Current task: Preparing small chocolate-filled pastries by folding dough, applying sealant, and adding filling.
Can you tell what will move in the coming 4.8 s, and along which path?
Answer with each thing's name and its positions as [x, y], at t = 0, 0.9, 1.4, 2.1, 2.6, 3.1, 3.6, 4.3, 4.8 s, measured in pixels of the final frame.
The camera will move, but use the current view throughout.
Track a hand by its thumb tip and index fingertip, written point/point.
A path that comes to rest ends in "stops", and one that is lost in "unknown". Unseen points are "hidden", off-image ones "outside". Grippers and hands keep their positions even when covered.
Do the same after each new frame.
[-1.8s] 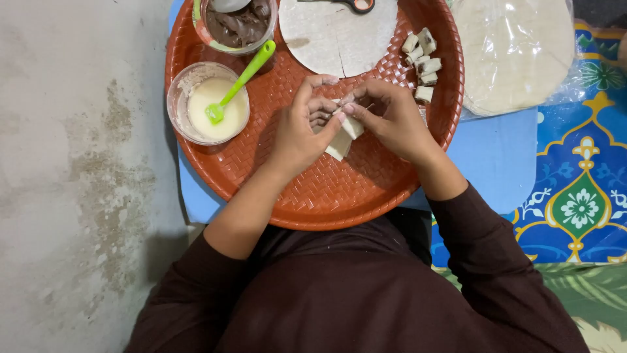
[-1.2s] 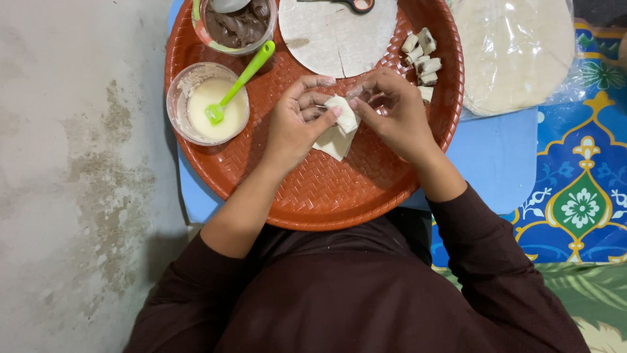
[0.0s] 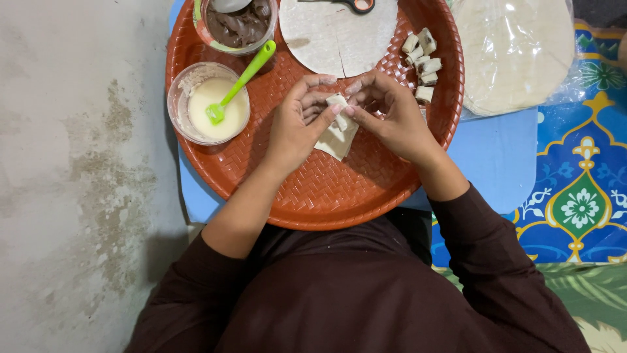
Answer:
left hand: [338, 108]/[330, 78] [342, 113]/[336, 82] [344, 109]/[342, 96] [344, 112]/[340, 101] [330, 104]/[319, 74] [333, 117]/[329, 80] [339, 115]/[326, 73] [339, 112]/[340, 96] [336, 115]/[340, 106]
right hand: [342, 112]/[350, 91] [344, 109]/[354, 95] [348, 104]/[356, 98] [343, 109]/[356, 94] [354, 101]/[350, 99] [347, 113]/[351, 84] [345, 112]/[348, 91] [355, 108]/[355, 99] [356, 109]/[355, 100]

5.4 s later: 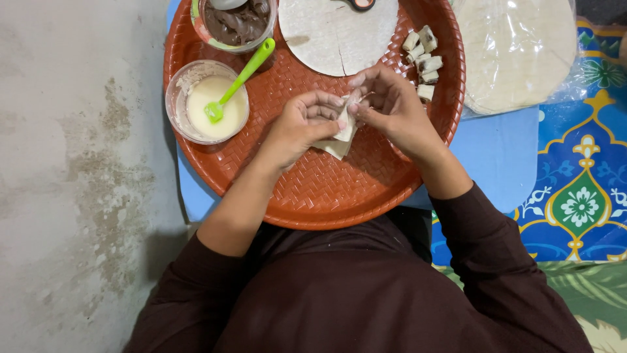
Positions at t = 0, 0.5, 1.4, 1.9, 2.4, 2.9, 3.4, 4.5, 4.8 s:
small folded pastry wrapper piece: [347, 116] [346, 108] [347, 116] [348, 117] [347, 107] [336, 111] [252, 151] [245, 151] [245, 151]
wedge-shaped pastry wrapper: [334, 146] [334, 146] [334, 146] [334, 146] [334, 146] [334, 146] [326, 126] [340, 112] [339, 117]
left hand: [339, 127]/[340, 103] [346, 121]/[336, 91] [343, 115]/[341, 102] [342, 117]/[341, 101] [336, 107]/[336, 91] [331, 121]/[332, 96] [242, 172]/[245, 142] [332, 127]/[335, 104] [337, 122]/[338, 118]
right hand: [349, 109]/[351, 82] [346, 113]/[351, 103] [350, 113]/[350, 103] [351, 112]/[351, 105] [353, 103]/[351, 82] [354, 107]/[354, 77] [347, 127]/[350, 105] [347, 115]/[347, 91] [356, 106]/[358, 82]

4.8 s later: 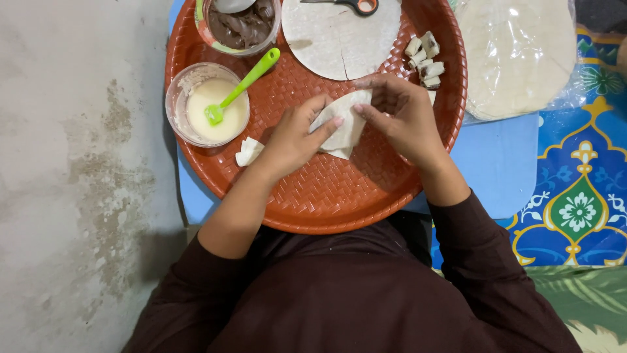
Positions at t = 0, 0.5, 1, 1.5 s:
wedge-shaped pastry wrapper: [341, 120] [342, 117] [330, 110] [335, 114]
left hand: [337, 124]/[338, 121] [316, 117]/[320, 109] [326, 110]/[327, 105] [321, 102]/[325, 104]
right hand: [356, 109]/[359, 85] [383, 80]/[378, 77] [355, 107]/[359, 70] [354, 111]/[360, 104]

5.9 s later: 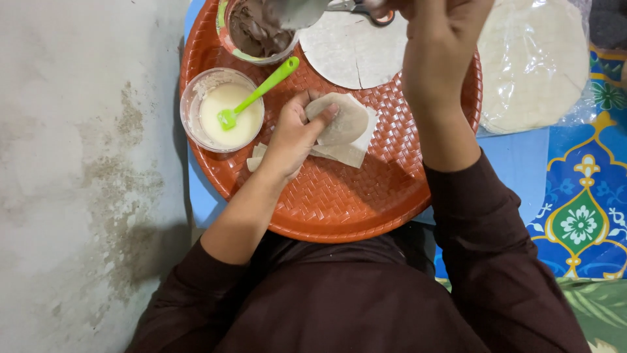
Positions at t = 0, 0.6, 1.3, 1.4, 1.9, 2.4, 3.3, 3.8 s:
wedge-shaped pastry wrapper: [339, 118] [336, 112] [335, 111] [336, 111] [331, 108] stops
metal spoon: hidden [381, 67] [375, 103] [376, 103] [376, 104] [375, 101] [355, 22] outside
left hand: [334, 110]/[333, 104] [323, 103]/[328, 94] [322, 103]/[330, 90] [321, 104]/[329, 91] [318, 101]/[325, 87] [318, 101]/[322, 84] [320, 106]/[319, 85] [319, 111]/[326, 86]

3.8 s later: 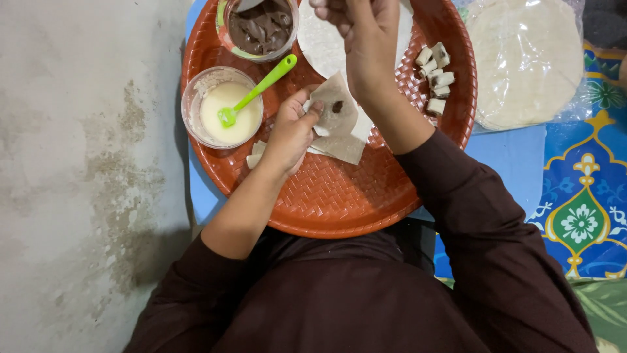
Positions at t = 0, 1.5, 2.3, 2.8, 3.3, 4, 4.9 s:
wedge-shaped pastry wrapper: [334, 107] [339, 103] [344, 100] [346, 103] [347, 100] [356, 116] [351, 138]
left hand: [321, 112]/[328, 88] [317, 116]/[327, 80] [323, 116]/[329, 84] [324, 103]/[328, 90] [331, 113]/[332, 93] [327, 120]/[333, 105] [324, 143]/[328, 128]
right hand: outside [375, 101]/[363, 87] [385, 104]/[368, 80] [369, 96]/[373, 79] [370, 92]/[373, 79] [369, 106]/[366, 92] [371, 152]/[370, 128]

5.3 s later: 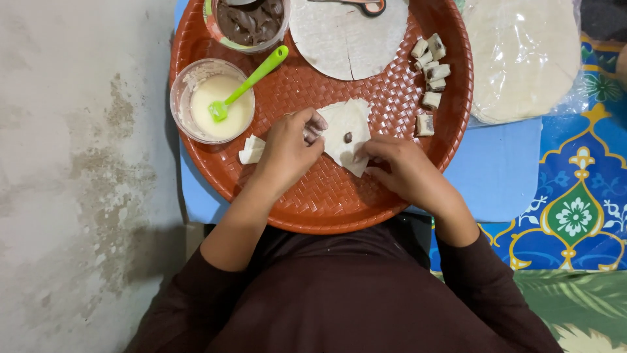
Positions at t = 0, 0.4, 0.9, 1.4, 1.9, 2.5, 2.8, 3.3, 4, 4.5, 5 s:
wedge-shaped pastry wrapper: [347, 138] [345, 139] [345, 133] [346, 139] [352, 145] [353, 144] [355, 146] [356, 147] [357, 143] [356, 140] [366, 141]
left hand: [319, 143]/[323, 130] [319, 145]/[324, 136] [319, 146]/[324, 139] [320, 143]/[324, 132] [348, 137]/[348, 117] [341, 135]/[343, 117] [340, 141]/[340, 136] [343, 140]/[346, 139] [340, 140]/[349, 137] [342, 141]/[347, 140] [349, 153]/[353, 145]
right hand: [371, 174]/[361, 160] [364, 160]/[364, 155] [363, 134]/[364, 125] [379, 159]/[377, 153] [361, 148]/[366, 123] [356, 142]/[367, 121] [364, 145]/[368, 133] [366, 147]/[369, 140] [383, 113]/[382, 103] [365, 110]/[362, 99] [395, 139]/[399, 134]

